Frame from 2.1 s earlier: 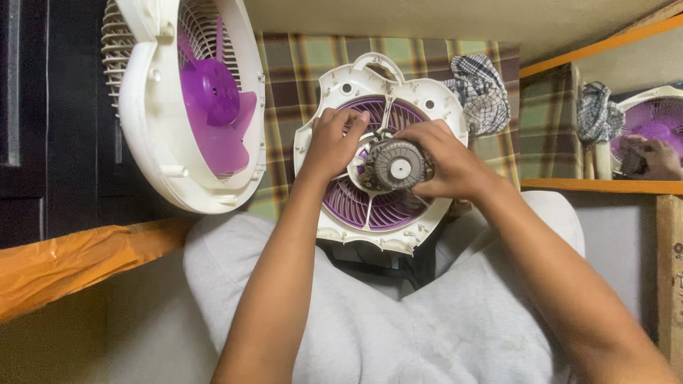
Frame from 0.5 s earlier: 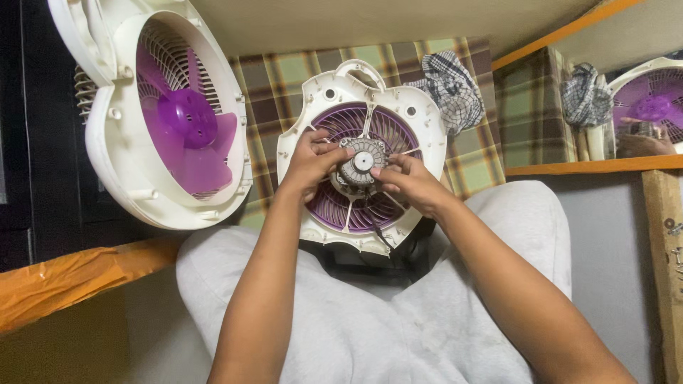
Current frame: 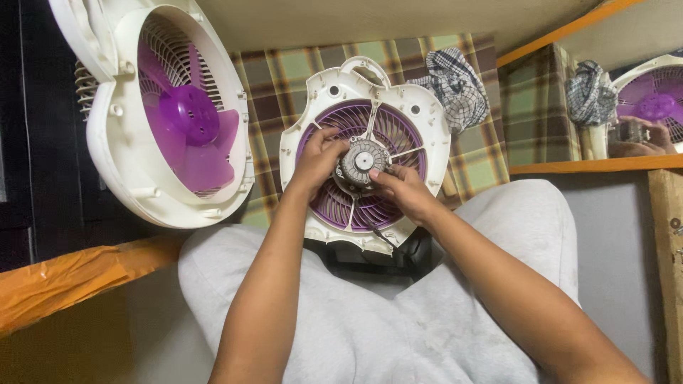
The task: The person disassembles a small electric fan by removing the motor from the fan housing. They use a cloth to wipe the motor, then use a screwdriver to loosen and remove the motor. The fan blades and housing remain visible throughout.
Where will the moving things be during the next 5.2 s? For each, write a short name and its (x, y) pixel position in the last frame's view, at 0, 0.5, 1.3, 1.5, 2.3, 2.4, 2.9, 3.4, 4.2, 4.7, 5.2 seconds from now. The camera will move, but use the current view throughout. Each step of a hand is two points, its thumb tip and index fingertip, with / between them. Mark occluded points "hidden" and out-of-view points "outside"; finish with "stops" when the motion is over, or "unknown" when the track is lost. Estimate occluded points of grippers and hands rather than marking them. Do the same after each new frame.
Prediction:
left hand: (345, 144)/(337, 131) (351, 152)/(341, 138) (358, 156)/(341, 153) (355, 160)/(338, 153) (353, 151)/(337, 150) (354, 152)/(339, 154) (356, 171)/(341, 145) (358, 196)/(351, 144) (350, 188)/(348, 140) (350, 180)/(348, 134) (351, 195)/(351, 136)
right hand: (373, 171)/(371, 171) (370, 178)/(384, 166) (386, 166)/(393, 150) (387, 168)/(394, 152) (390, 156)/(388, 152) (390, 152)/(388, 153) (391, 151)/(389, 153) (384, 147)/(385, 158) (384, 143)/(388, 150) (382, 136)/(386, 148) (384, 144)/(387, 151)

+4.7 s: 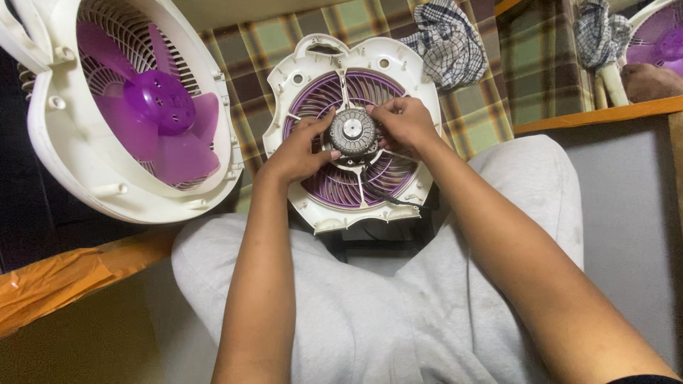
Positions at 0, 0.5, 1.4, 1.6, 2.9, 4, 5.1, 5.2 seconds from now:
left hand: (339, 158)/(333, 110) (340, 173)/(336, 111) (334, 173)/(331, 113) (337, 173)/(331, 113) (338, 177)/(338, 115) (341, 170)/(327, 110) (355, 171)/(332, 110) (355, 169)/(327, 106)
right hand: (368, 108)/(375, 120) (372, 116)/(377, 124) (373, 125)/(373, 130) (374, 126)/(374, 130) (378, 131)/(382, 133) (375, 122)/(380, 118) (405, 146)/(416, 140) (419, 174)/(427, 163)

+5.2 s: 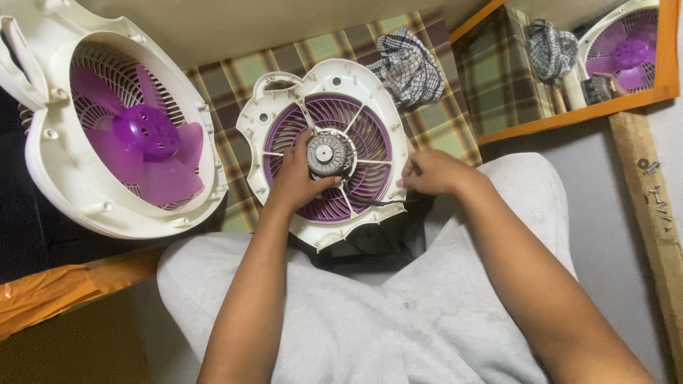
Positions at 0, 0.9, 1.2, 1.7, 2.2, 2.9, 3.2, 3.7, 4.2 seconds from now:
left hand: (339, 184)/(308, 127) (364, 199)/(296, 147) (368, 196)/(298, 148) (330, 181)/(290, 152) (326, 177)/(297, 149) (323, 180)/(300, 148) (317, 177)/(300, 149) (318, 174)/(301, 146) (309, 181)/(294, 154)
right hand: (400, 184)/(407, 174) (404, 206)/(398, 191) (405, 211)/(394, 188) (410, 215)/(401, 189) (388, 179)/(397, 170) (348, 179)/(355, 131) (348, 186)/(352, 132) (374, 175)/(352, 135) (382, 172)/(357, 127)

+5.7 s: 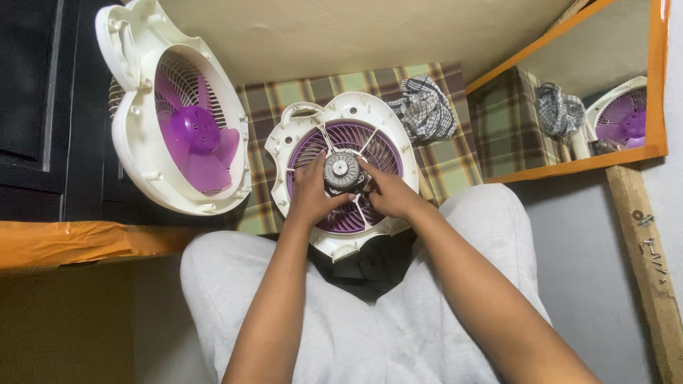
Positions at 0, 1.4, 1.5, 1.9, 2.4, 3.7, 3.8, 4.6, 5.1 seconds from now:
grey metal fan motor with cord: (343, 171) (357, 160) (361, 160) (381, 150) (375, 154) (394, 151) (393, 151) (397, 144) (409, 133)
left hand: (350, 203)/(320, 154) (352, 173)/(331, 118) (352, 160)/(329, 124) (340, 160)/(327, 146) (349, 147)/(351, 136) (339, 173)/(313, 158) (339, 175)/(312, 160) (324, 180)/(311, 153) (365, 203)/(343, 146)
right hand: (376, 195)/(361, 158) (358, 175)/(363, 146) (364, 157)/(364, 152) (406, 131)/(368, 151) (395, 140)/(356, 158) (422, 139)/(381, 148) (421, 139)/(381, 148) (426, 132)/(386, 139) (438, 124)/(396, 129)

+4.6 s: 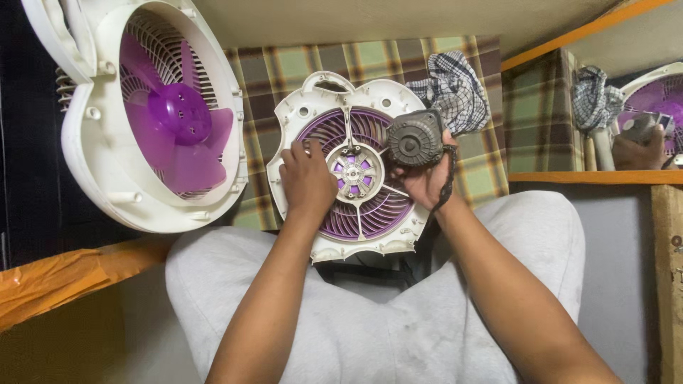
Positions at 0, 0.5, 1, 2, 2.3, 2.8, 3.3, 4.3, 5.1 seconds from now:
grey metal fan motor with cord: (415, 140) (432, 130) (467, 120) (448, 125) (453, 126) (400, 151) (429, 137) (489, 110) (441, 133)
white fan housing half with purple grille: (353, 173) (352, 170) (334, 154) (296, 152) (300, 155) (320, 146) (356, 143) (360, 160) (362, 168)
left hand: (327, 177)/(313, 145) (373, 204)/(351, 138) (350, 181)/(316, 122) (336, 174)/(321, 134) (343, 175)/(329, 136) (348, 180)/(333, 143) (366, 178)/(320, 116) (383, 189)/(358, 134) (335, 168)/(341, 132)
right hand: (452, 129)/(403, 133) (469, 122)/(417, 124) (522, 110)/(454, 115) (499, 118)/(437, 115) (500, 120)/(441, 117) (425, 148)/(390, 146) (451, 135)/(413, 129) (536, 111)/(476, 99) (475, 127)/(436, 115)

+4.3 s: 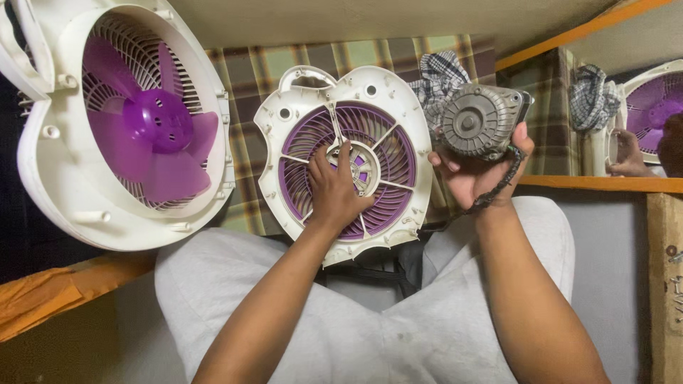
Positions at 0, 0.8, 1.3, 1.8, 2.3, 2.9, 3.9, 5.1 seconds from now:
grey metal fan motor with cord: (480, 123) (430, 144) (431, 143) (423, 148) (401, 186) (412, 214) (388, 188) (313, 154)
white fan housing half with purple grille: (347, 169) (350, 178) (353, 179) stops
left hand: (372, 199)/(344, 142) (321, 178)/(326, 140) (326, 173)/(339, 150) (322, 171)/(339, 150) (328, 174)/(340, 152) (330, 175)/(341, 153) (378, 229)/(381, 154) (289, 162)/(325, 120)
right hand: (529, 127)/(467, 110) (465, 141)/(426, 124) (468, 134)/(418, 124) (449, 144)/(414, 126) (379, 216)/(407, 159) (387, 240)/(419, 186) (419, 166)/(370, 174) (436, 155)/(429, 154)

